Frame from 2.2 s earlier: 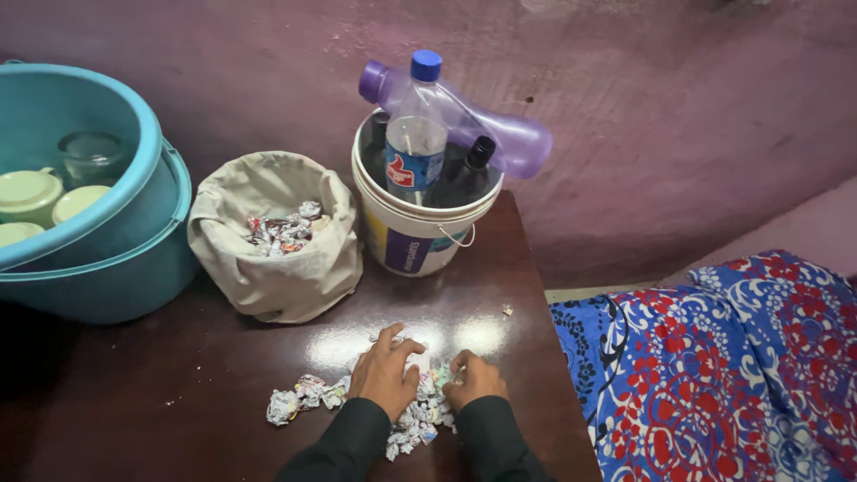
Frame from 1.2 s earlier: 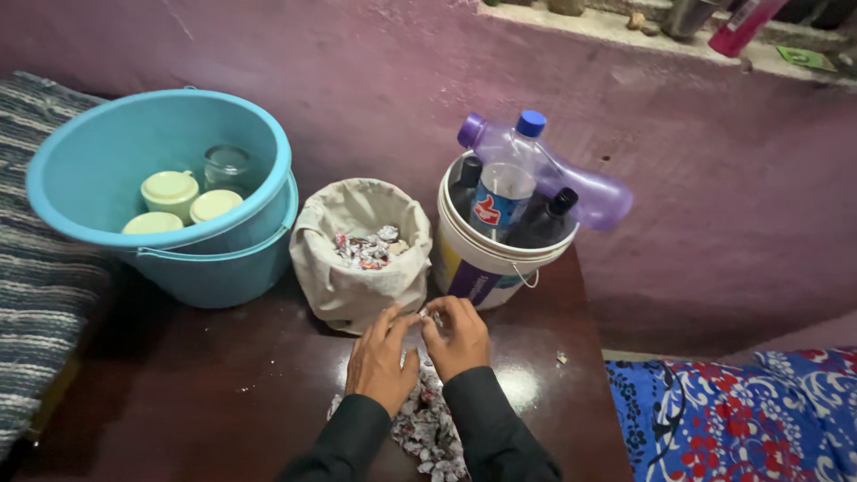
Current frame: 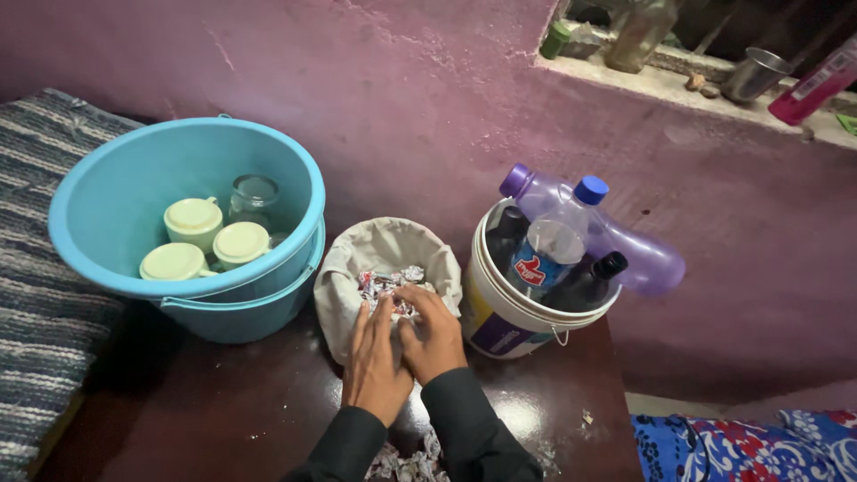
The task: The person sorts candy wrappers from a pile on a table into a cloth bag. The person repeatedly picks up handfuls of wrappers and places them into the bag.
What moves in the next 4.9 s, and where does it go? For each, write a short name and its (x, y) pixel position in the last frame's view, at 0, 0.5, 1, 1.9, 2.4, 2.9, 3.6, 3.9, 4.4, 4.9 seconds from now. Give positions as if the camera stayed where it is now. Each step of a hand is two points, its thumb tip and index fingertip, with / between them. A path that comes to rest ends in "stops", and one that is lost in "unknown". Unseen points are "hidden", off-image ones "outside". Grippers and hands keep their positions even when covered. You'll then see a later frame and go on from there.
crumpled white wrapper: hidden hidden hidden hidden hidden (458, 434) (448, 374) (442, 320) (416, 305) hidden
left hand: (407, 356)/(387, 298) (418, 368)/(411, 319) (464, 436)/(465, 396) (449, 470)/(449, 431) (446, 456)/(449, 422) (459, 452)/(466, 405) (442, 390)/(431, 355) (426, 355)/(416, 310) (417, 375)/(403, 311) (417, 389)/(399, 310)
right hand: (405, 321)/(399, 290) (437, 350)/(434, 328) (499, 419)/(497, 402) (526, 477)/(523, 462) (503, 461)/(504, 438) (453, 460)/(459, 416) (451, 390)/(459, 362) (441, 339)/(449, 314) (410, 319)/(427, 302) (419, 341)/(432, 309)

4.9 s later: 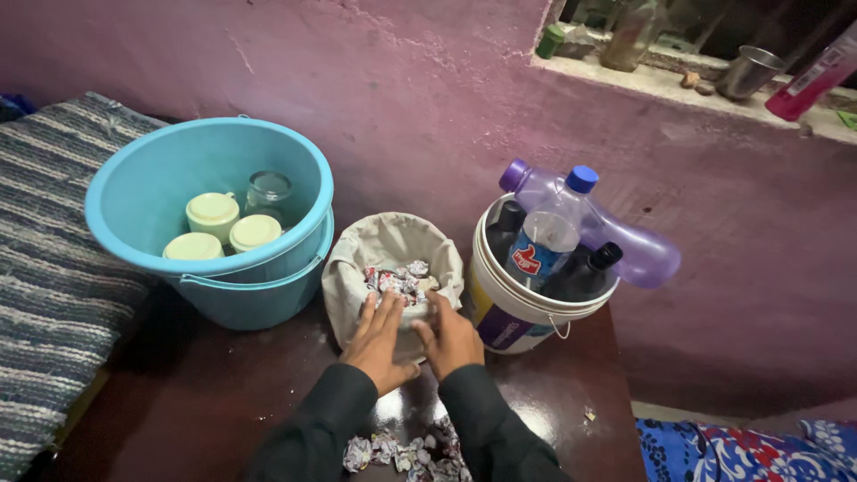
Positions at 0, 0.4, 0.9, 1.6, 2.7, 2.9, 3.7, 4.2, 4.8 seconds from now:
crumpled white wrapper: hidden hidden hidden hidden (438, 420) (441, 416) (438, 311) (422, 298) hidden
left hand: (413, 372)/(398, 296) (412, 371)/(402, 299) (415, 368)/(412, 309) (424, 474)/(425, 445) (436, 425)/(431, 411) (439, 416)/(434, 404) (414, 360)/(408, 309) (400, 378)/(406, 322) (409, 383)/(410, 326)
right hand: (415, 325)/(429, 295) (425, 363)/(437, 352) (440, 430)/(442, 420) (449, 455)/(442, 439) (444, 435)/(443, 414) (441, 424)/(445, 409) (437, 321)/(445, 306) (421, 306)/(430, 294) (441, 361)/(461, 319)

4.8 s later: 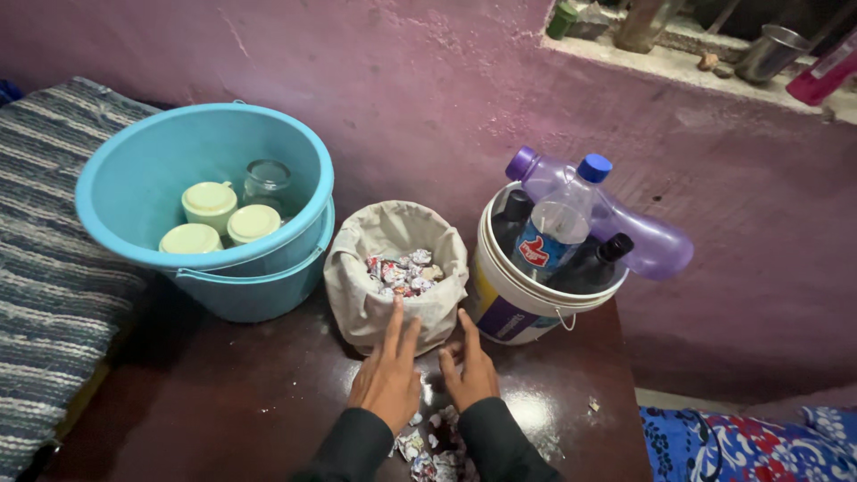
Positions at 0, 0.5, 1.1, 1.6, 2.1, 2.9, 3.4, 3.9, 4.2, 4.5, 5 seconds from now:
crumpled candy wrapper: hidden hidden hidden hidden (438, 360) (435, 293) (431, 289) hidden hidden hidden hidden
white paper scrap: hidden hidden hidden hidden hidden hidden hidden (411, 381) (429, 398) (440, 420) hidden
left hand: (414, 376)/(414, 319) (427, 411)/(436, 388) (412, 433)/(420, 416) (425, 408)/(422, 403) (432, 364)/(429, 358) (415, 364)/(413, 314) (418, 368)/(416, 318) (422, 375)/(418, 329) (437, 411)/(432, 387) (443, 430)/(443, 411) (438, 433)/(441, 415)
right hand: (445, 353)/(465, 311) (446, 412)/(438, 399) (442, 429)/(435, 413) (432, 422)/(431, 386) (437, 370)/(435, 348) (425, 302)/(432, 281) (432, 298)/(443, 275) (438, 326)/(445, 305) (464, 371)/(468, 353) (483, 412)/(483, 397) (476, 417)/(474, 406)

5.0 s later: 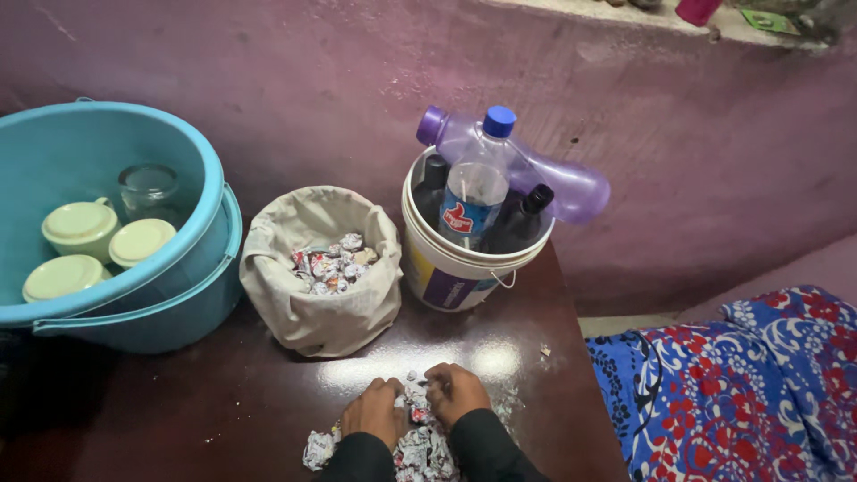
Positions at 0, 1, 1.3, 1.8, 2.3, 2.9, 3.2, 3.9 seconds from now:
crumpled candy wrapper: hidden (386, 375) (373, 341) (333, 284) (319, 275) (314, 282) (324, 286) hidden
crumpled candy wrapper: hidden (408, 388) (404, 389) (394, 376) (366, 291) (341, 268) (351, 278) hidden
left hand: (398, 411)/(398, 393) (393, 377)/(389, 362) (379, 347)/(374, 331) (338, 293)/(335, 276) (328, 286)/(316, 264) (326, 286)/(315, 268) (334, 298)/(322, 272) (334, 363)/(344, 354)
right hand: (434, 387)/(430, 376) (411, 391)/(406, 379) (402, 390)/(401, 379) (390, 378)/(387, 369) (364, 297)/(358, 282) (339, 277)/(336, 257) (349, 287)/(349, 268) (397, 373)/(394, 362)

